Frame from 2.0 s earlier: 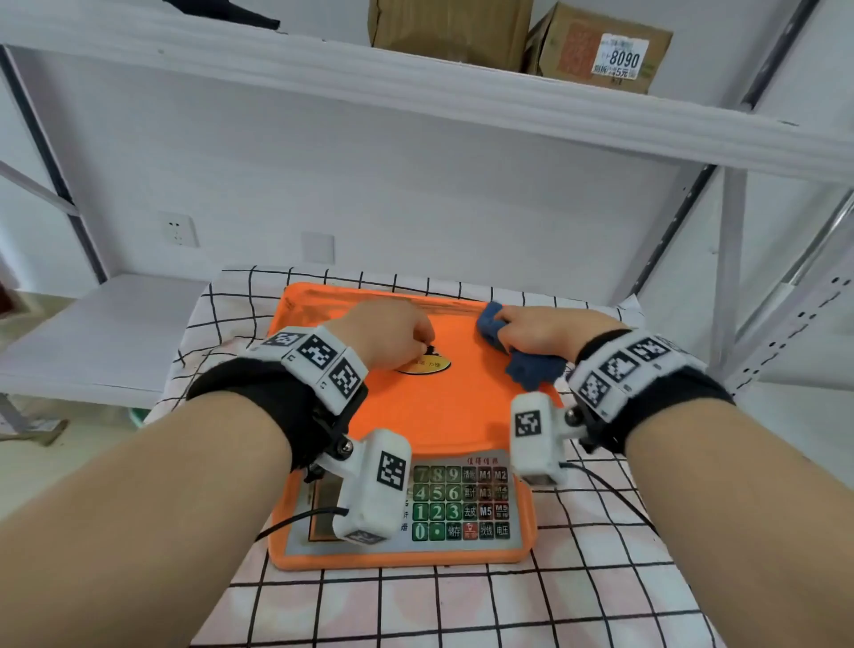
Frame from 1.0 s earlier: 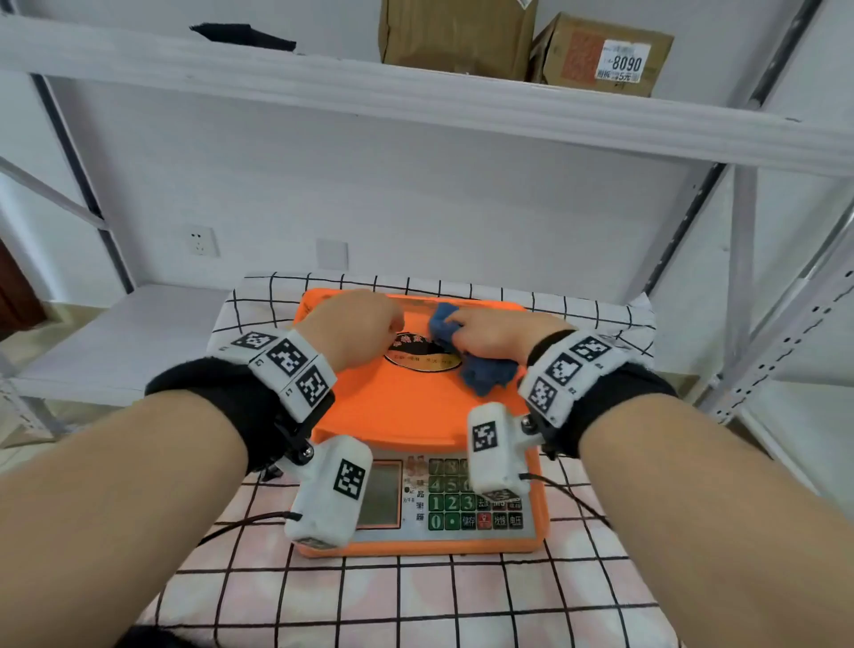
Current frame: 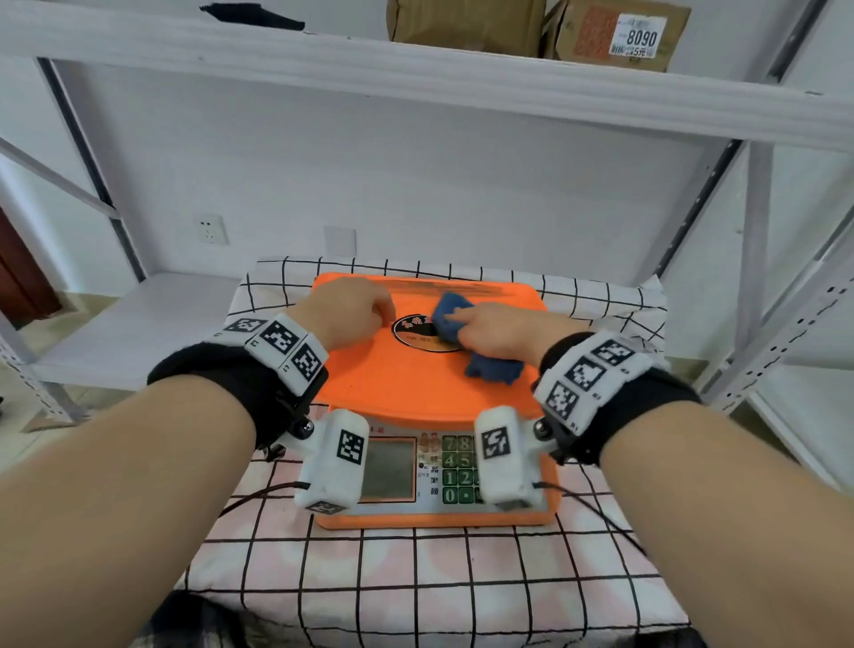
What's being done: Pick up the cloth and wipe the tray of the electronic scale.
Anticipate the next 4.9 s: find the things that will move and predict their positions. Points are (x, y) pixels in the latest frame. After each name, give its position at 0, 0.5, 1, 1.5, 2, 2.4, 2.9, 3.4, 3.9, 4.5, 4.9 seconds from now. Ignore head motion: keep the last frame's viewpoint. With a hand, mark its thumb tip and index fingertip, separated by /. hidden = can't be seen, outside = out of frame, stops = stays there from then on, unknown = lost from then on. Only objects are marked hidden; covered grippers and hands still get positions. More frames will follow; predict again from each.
blue cloth: (475, 346) (466, 349) (488, 353) (460, 334) (469, 329) (364, 358) (352, 366) (349, 333) (344, 347) (350, 366) (352, 338)
left hand: (373, 309)/(392, 316) (374, 316)/(395, 314) (313, 317)/(312, 296) (300, 300)/(293, 286) (290, 308)/(305, 309) (284, 319)/(307, 312) (289, 328)/(310, 319) (286, 340)/(288, 348) (290, 347)/(290, 360) (287, 319)/(287, 320) (307, 311)/(298, 288)
right hand: (468, 335)/(460, 336) (455, 339)/(445, 334) (475, 339)/(469, 348) (452, 326)/(438, 316) (456, 327)/(446, 325) (352, 346)/(332, 356) (350, 361)/(332, 374) (330, 338)/(318, 331) (331, 341)/(312, 343) (343, 365)/(335, 377) (329, 329)/(311, 315)

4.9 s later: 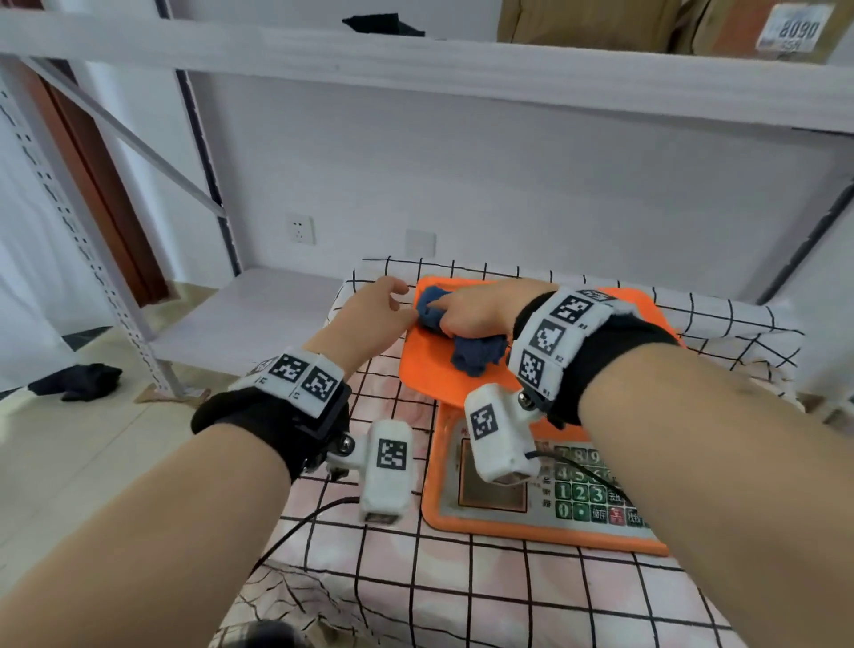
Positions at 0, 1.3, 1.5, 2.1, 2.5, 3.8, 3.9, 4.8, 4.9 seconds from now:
blue cloth: (462, 338) (476, 332) (492, 348) (470, 332) (483, 336) (506, 326) (470, 332) (469, 329) (482, 328)
right hand: (442, 327)/(420, 312) (463, 308)/(448, 323) (462, 326)/(440, 339) (455, 313)/(445, 317) (461, 319)/(441, 330) (497, 317)/(490, 319) (464, 312)/(455, 325) (443, 312)/(427, 301) (456, 308)/(443, 302)

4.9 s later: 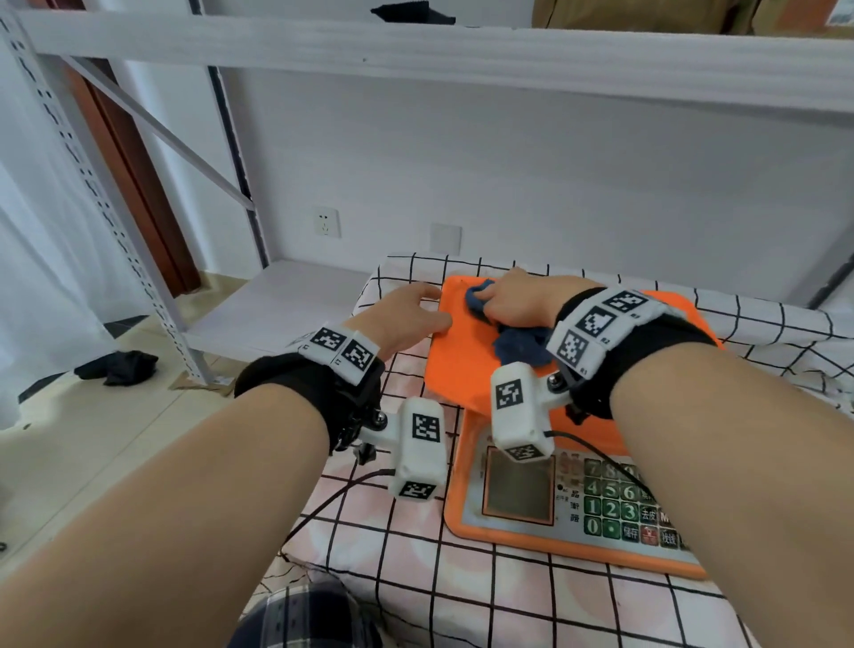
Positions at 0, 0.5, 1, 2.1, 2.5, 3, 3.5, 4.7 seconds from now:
blue cloth: (508, 331) (545, 345) (527, 331) (520, 400) (586, 425) (571, 413) (575, 383) (508, 334)
left hand: (442, 322)/(443, 294) (455, 319)/(451, 266) (460, 322)/(430, 272) (448, 298)/(430, 281) (460, 301)/(442, 284) (437, 298)/(427, 290) (427, 291)/(419, 293) (466, 341)/(433, 275)
right hand: (483, 310)/(469, 303) (528, 317)/(523, 330) (499, 302)/(503, 316) (511, 383)/(450, 390) (552, 387)/(540, 404) (541, 391)/(529, 403) (548, 352)/(539, 367) (487, 297)/(491, 316)

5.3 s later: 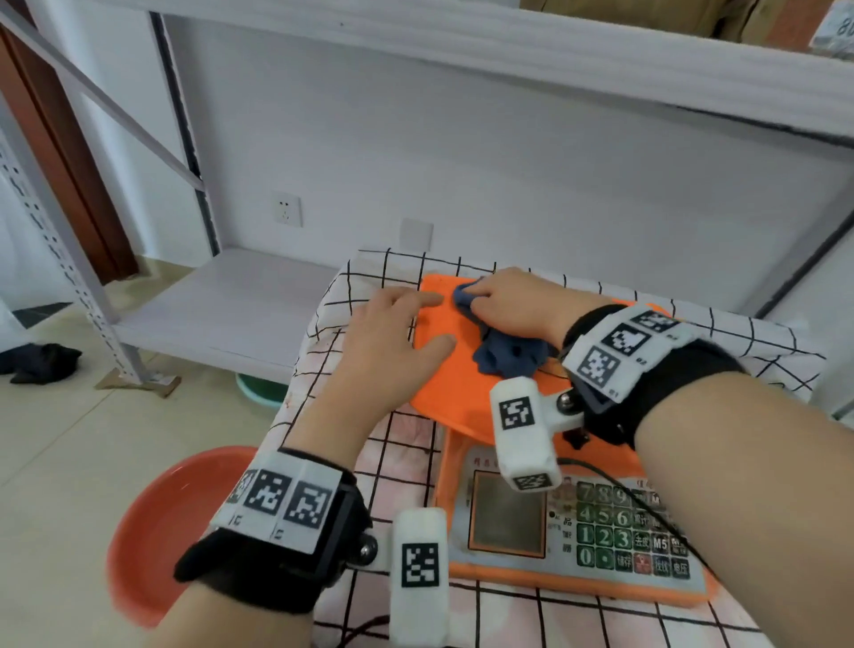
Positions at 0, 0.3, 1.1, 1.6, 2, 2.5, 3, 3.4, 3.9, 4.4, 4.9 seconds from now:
blue cloth: (499, 341) (480, 336) (496, 345) (478, 337) (501, 380) (488, 340) (472, 338) (571, 357) (609, 364) (578, 392) (501, 381)
left hand: (451, 331)/(439, 291) (439, 317)/(438, 284) (440, 333)/(444, 341) (436, 336)/(440, 344) (411, 334)/(424, 327) (410, 332)/(414, 315) (429, 337)/(442, 319) (464, 352)/(447, 339) (490, 346)/(454, 334) (467, 330)/(455, 329) (460, 327)/(447, 330)
right hand: (477, 302)/(476, 323) (442, 298)/(428, 309) (481, 311)/(470, 329) (453, 314)/(439, 314) (464, 366)/(418, 355) (475, 313)/(475, 327) (452, 312)/(440, 321) (566, 327)/(558, 338) (597, 345)/(582, 348) (563, 367)/(503, 355) (512, 390)/(468, 371)

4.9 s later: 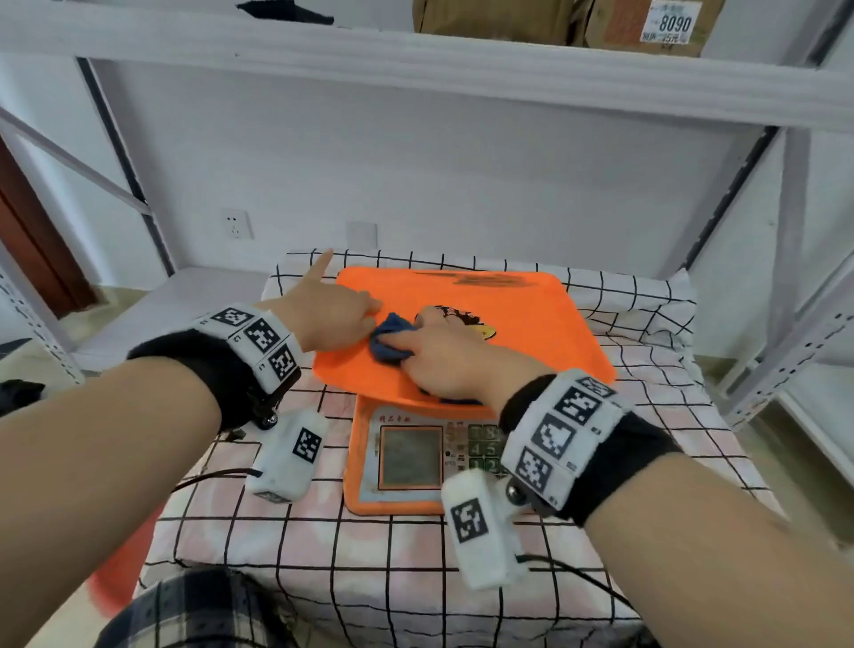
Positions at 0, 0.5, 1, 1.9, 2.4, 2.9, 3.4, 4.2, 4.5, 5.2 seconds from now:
blue cloth: (404, 349) (481, 335) (378, 347) (420, 292) (516, 315) (511, 320) (452, 305) (534, 326) (506, 326) (528, 303)
left hand: (370, 309)/(366, 314) (362, 309)/(378, 294) (337, 294)/(357, 278) (396, 302)/(380, 300) (400, 303)/(383, 300) (399, 302)/(385, 293) (397, 303)/(384, 295) (408, 301)/(388, 303) stops
right hand: (411, 354)/(377, 345) (479, 330)/(469, 324) (384, 347)/(351, 332) (426, 298)/(399, 287) (513, 312)/(508, 296) (500, 296)/(491, 307) (451, 293)/(436, 308) (523, 286)/(514, 304) (500, 309)/(470, 318) (518, 298)/(521, 300)

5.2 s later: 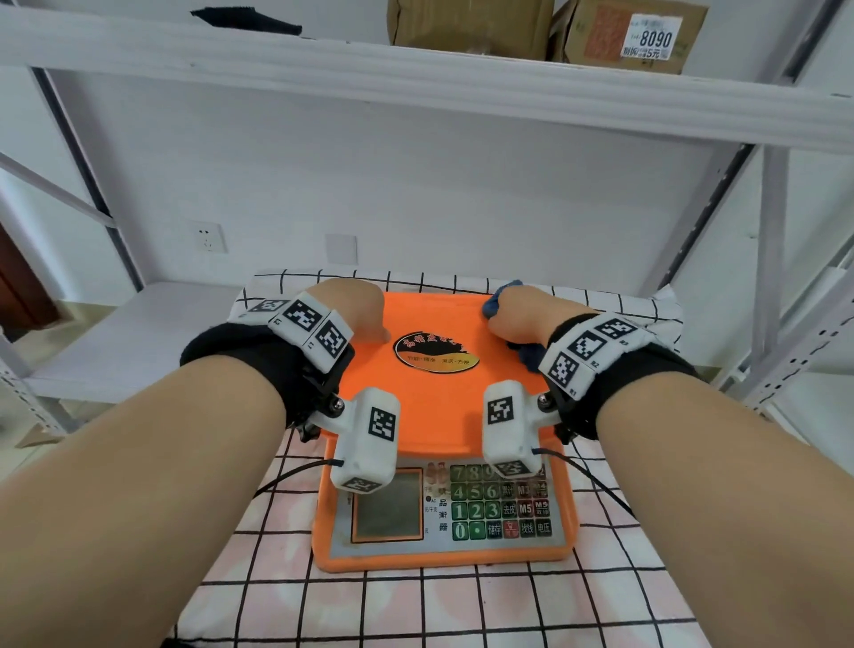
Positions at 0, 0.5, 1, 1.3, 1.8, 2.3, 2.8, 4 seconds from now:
blue cloth: (512, 329) (440, 311) (502, 304) (465, 312) (504, 300) (378, 314) (396, 321) (296, 416)
left hand: (387, 329)/(363, 328) (383, 332)/(362, 320) (380, 332)/(364, 315) (380, 333)/(364, 315) (381, 333)/(367, 310) (324, 321)/(320, 296) (295, 320)/(298, 302) (259, 383)/(268, 357)
right hand: (501, 323)/(505, 325) (415, 334)/(406, 335) (490, 312)/(491, 317) (457, 314)/(458, 325) (484, 324)/(494, 336) (372, 334)/(365, 314) (379, 334)/(388, 330) (319, 429)/(280, 419)

